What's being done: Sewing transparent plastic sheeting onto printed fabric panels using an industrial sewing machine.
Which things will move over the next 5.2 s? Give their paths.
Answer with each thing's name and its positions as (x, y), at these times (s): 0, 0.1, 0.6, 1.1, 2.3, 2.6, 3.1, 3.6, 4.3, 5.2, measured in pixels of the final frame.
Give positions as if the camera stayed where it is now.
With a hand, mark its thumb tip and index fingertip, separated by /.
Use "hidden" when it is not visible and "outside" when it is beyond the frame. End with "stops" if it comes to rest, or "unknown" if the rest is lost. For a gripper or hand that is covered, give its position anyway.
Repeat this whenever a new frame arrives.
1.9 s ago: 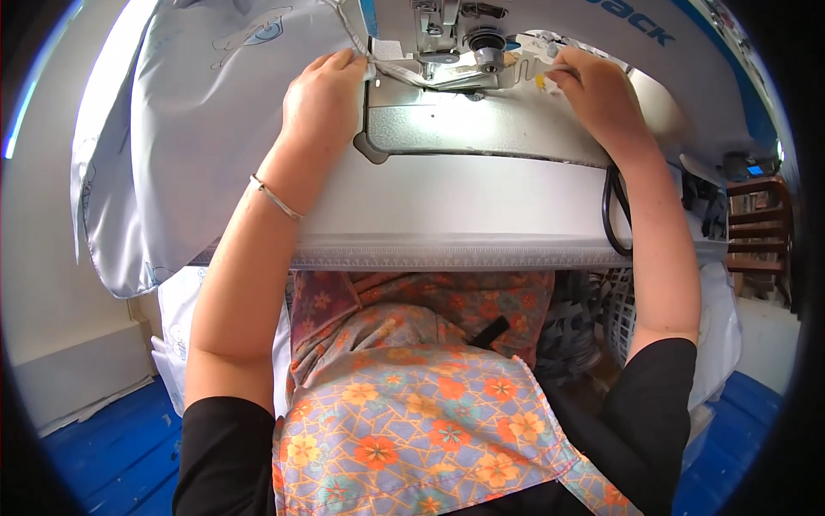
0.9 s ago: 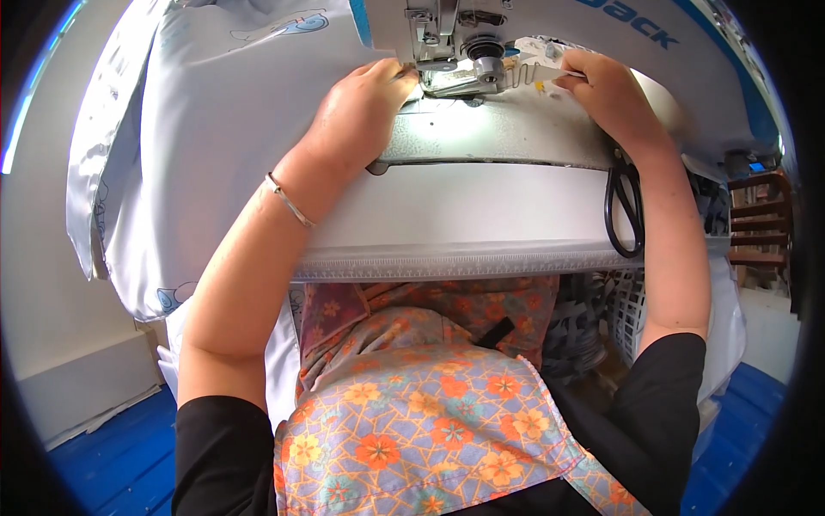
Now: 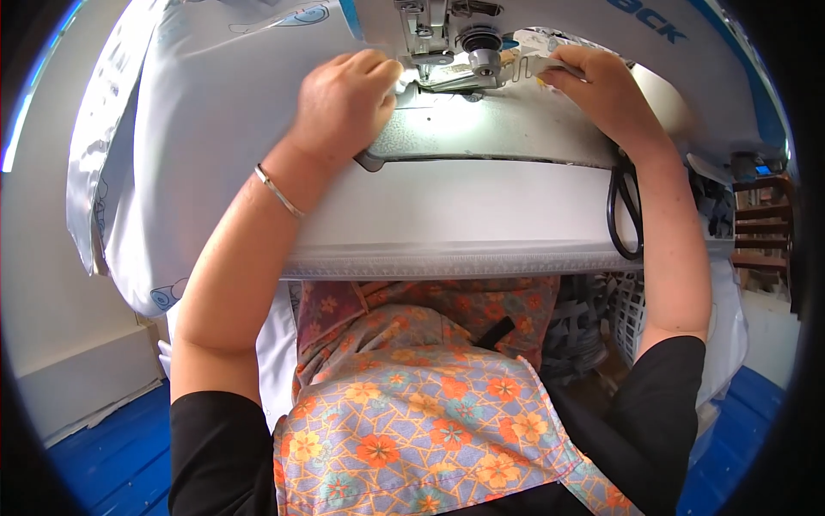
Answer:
large silver printed fabric cover: (213, 123) (217, 119) (219, 120) (224, 124) (198, 140) (219, 133) (219, 133) (211, 144) (217, 142) (210, 140)
pale binding tape strip: (535, 66) (535, 66) (526, 67) (556, 64) (563, 73) (563, 73) (562, 69) stops
left hand: (384, 91)/(392, 76) (384, 99)/(388, 83) (381, 102)/(411, 81) (401, 132)/(432, 112) (420, 149)/(417, 118) (501, 110)/(484, 75) (497, 84)/(477, 85) (419, 165)/(425, 113) (407, 149)/(429, 115) (389, 142)/(411, 112)
right hand: (547, 74)/(554, 73) (544, 72)/(552, 73) (540, 68)/(552, 68) (578, 72)/(582, 65) unknown

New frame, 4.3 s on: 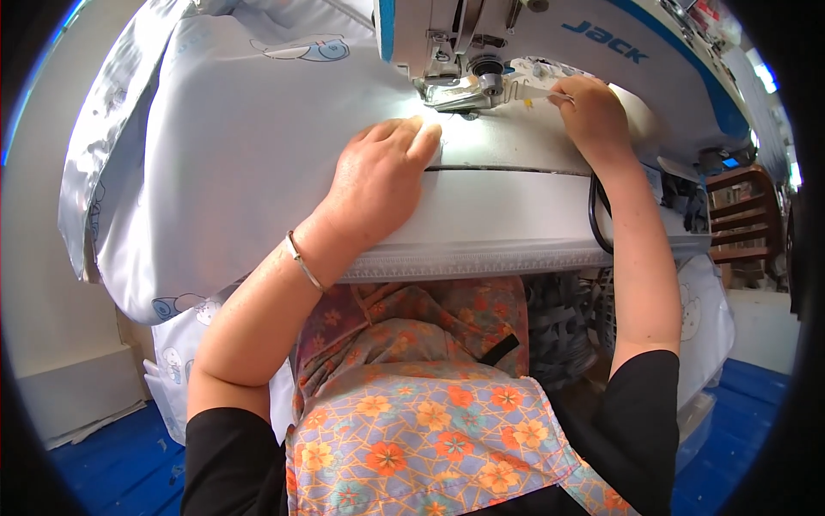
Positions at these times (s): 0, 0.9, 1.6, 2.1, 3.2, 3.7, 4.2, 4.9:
large silver printed fabric cover: (232, 148) (226, 146) (217, 151) (228, 144) (239, 144) (242, 145) (227, 148) (241, 176)
pale binding tape strip: (539, 93) (541, 91) (539, 90) (540, 87) (543, 85) (543, 85) (525, 78) hidden
left hand: (410, 164)/(430, 134) (395, 157)/(415, 130) (371, 163)/(393, 132) (342, 193)/(359, 157) (380, 195)/(379, 192) (410, 193)/(414, 186) (374, 198)/(384, 171) (292, 96)/(261, 64)
right hand: (555, 96)/(560, 93) (562, 92)/(564, 89) (563, 86)/(563, 85) (566, 89)/(566, 85) (566, 87)/(565, 84) (570, 86)/(567, 80) (479, 175)/(461, 132) (376, 250)/(347, 236)

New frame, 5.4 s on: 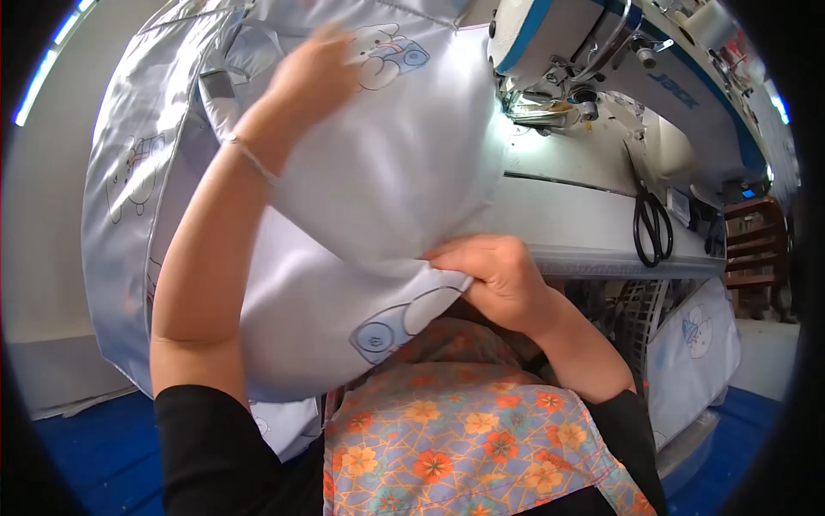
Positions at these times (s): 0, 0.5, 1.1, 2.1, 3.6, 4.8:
large silver printed fabric cover: (309, 206) (306, 209) (320, 212) (311, 169) (307, 188) (311, 179)
left hand: (357, 70)/(355, 53) (356, 67)/(318, 41) (422, 64)/(432, 48) (485, 101)/(479, 69) (369, 75)/(384, 67) (365, 82)/(379, 72)
right hand: (456, 277)/(431, 261) (438, 252)/(423, 255) (427, 284)/(398, 260) (490, 279)/(473, 270) (528, 237)/(484, 215) (468, 216)/(445, 183)

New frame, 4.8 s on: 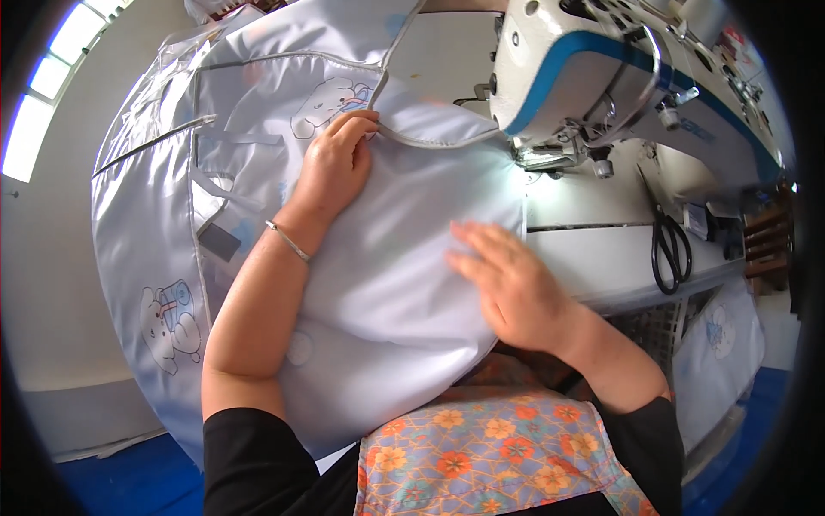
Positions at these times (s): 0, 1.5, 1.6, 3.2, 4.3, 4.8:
large silver printed fabric cover: (322, 245) (309, 257) (310, 252) (147, 266) stops
grey-trimmed puppy print panel: (715, 351) (715, 351) (715, 351) (529, 421) (369, 327) (369, 324)
left hand: (359, 141)/(372, 128) (501, 215)/(504, 180) (505, 214)/(508, 180) unknown
right hand: (482, 279)/(456, 251) (510, 339)/(498, 331) (511, 339)/(500, 332) unknown

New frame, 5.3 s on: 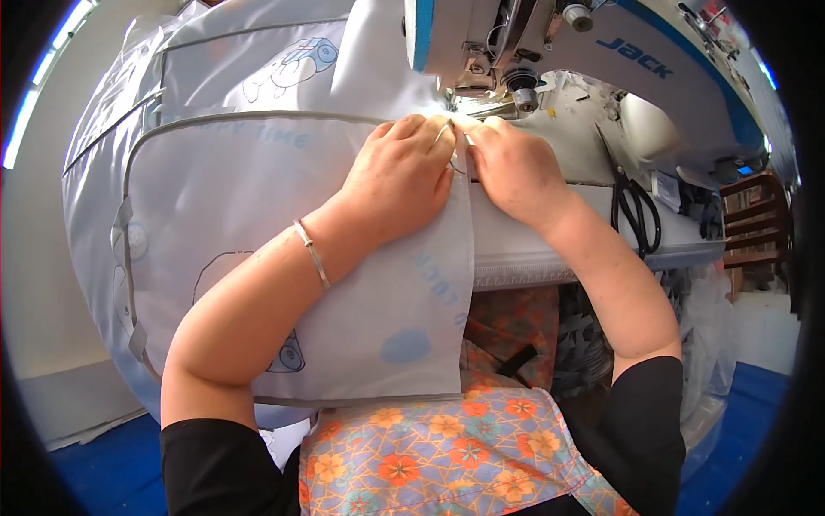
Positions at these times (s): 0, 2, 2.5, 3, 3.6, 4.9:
grey-trimmed puppy print panel: (303, 258) (324, 249) (324, 249) (324, 249) (324, 249) (310, 247)
grey webbing strap: hidden (663, 276) (661, 272) (684, 301) (461, 181) (381, 81)
right hand: (473, 147)/(459, 126) (662, 286)/(666, 282) (667, 290)/(666, 287) (710, 294)/(709, 294) (541, 247)/(541, 242) (472, 137)/(457, 124)

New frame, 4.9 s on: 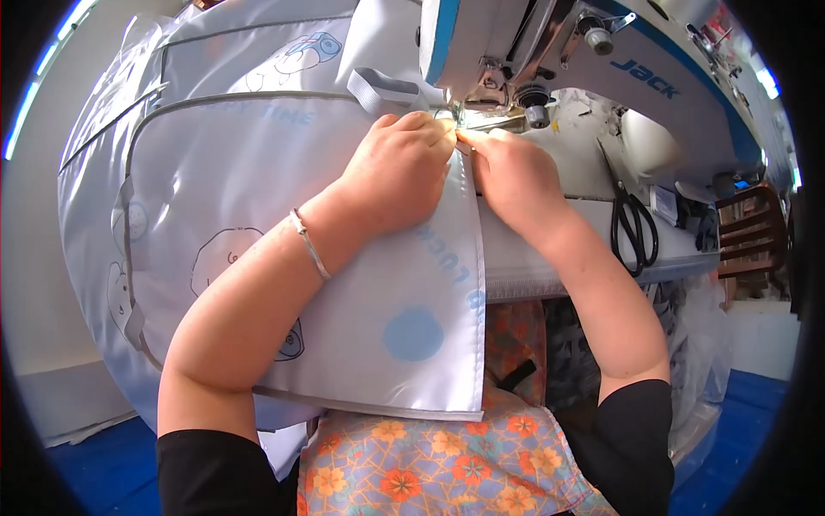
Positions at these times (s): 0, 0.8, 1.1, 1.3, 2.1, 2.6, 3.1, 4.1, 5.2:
large silver printed fabric cover: (103, 193) (119, 166) (117, 149) (113, 147) (118, 169) (107, 174) (120, 225) (165, 256) (182, 287)
grey-trimmed puppy print panel: (309, 258) (295, 238) (295, 230) (291, 227) (311, 212) (309, 176) (316, 158) (287, 108) (274, 120)
grey webbing strap: (387, 90) (392, 85) (388, 81) (383, 83) hidden hidden hidden (437, 92) (457, 131)
left hand: (438, 165)/(449, 146) (425, 146)/(442, 126) (420, 143)/(432, 118) (419, 146)/(434, 123) (444, 175)/(446, 142) (445, 174)/(452, 142) (446, 186)/(454, 153) (427, 125)/(424, 124) (447, 134)/(459, 101)
right hand: (477, 151)/(462, 136) (389, 338)/(355, 315) (382, 345)/(364, 330) (442, 354)/(438, 340) (465, 319)/(452, 307) (457, 326)/(444, 300) (478, 284)/(463, 272) (480, 252)/(456, 226) (454, 157)/(447, 140)

